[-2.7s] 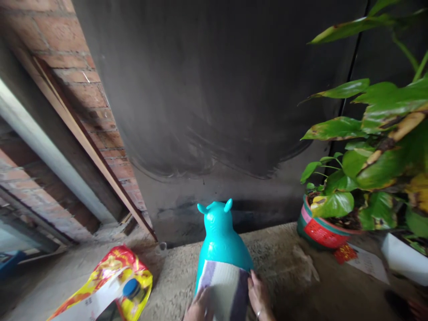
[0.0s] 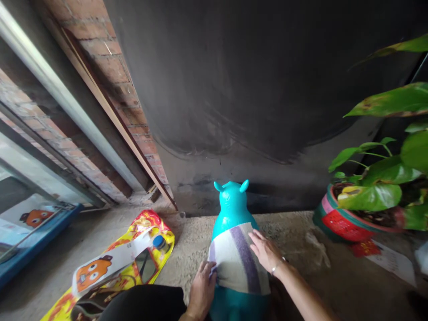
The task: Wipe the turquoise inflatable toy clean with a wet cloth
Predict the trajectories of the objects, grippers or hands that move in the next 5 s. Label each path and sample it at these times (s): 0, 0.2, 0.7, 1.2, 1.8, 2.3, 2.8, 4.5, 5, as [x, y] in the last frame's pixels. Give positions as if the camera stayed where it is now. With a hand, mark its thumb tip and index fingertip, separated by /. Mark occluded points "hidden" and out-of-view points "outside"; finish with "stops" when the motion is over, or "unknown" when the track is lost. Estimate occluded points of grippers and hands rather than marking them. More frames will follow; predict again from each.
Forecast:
white and purple striped cloth: [238, 259] [235, 261] [238, 255] [236, 259] [234, 252] [232, 253] [232, 233] hidden [236, 245]
left hand: [214, 272]/[218, 265] [210, 279]/[211, 271] [213, 268]/[208, 264] [205, 284]/[208, 276] [245, 250]/[231, 232] [238, 267]/[223, 245] [231, 238]/[216, 228] unknown
right hand: [252, 245]/[246, 236] [241, 244]/[242, 231] [243, 259]/[244, 251] [241, 311]/[235, 299] [269, 268]/[255, 251] [267, 267]/[254, 249] [264, 261]/[250, 247] [277, 261]/[262, 247] [277, 257]/[263, 241]

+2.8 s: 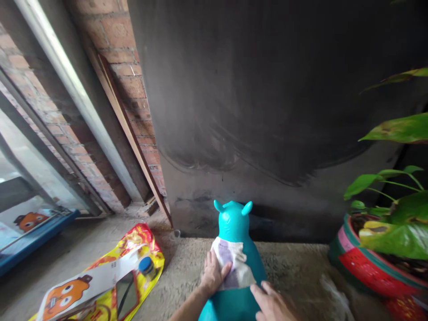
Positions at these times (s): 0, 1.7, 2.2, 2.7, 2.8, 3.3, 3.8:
white and purple striped cloth: [230, 265] hidden [234, 283] [237, 277] [241, 259] [238, 278] [226, 293]
right hand: [268, 317]/[250, 291] [285, 320]/[266, 293] [285, 314]/[268, 284] [290, 320]/[272, 287] outside/[278, 290] outside/[273, 288] [283, 312]/[268, 284]

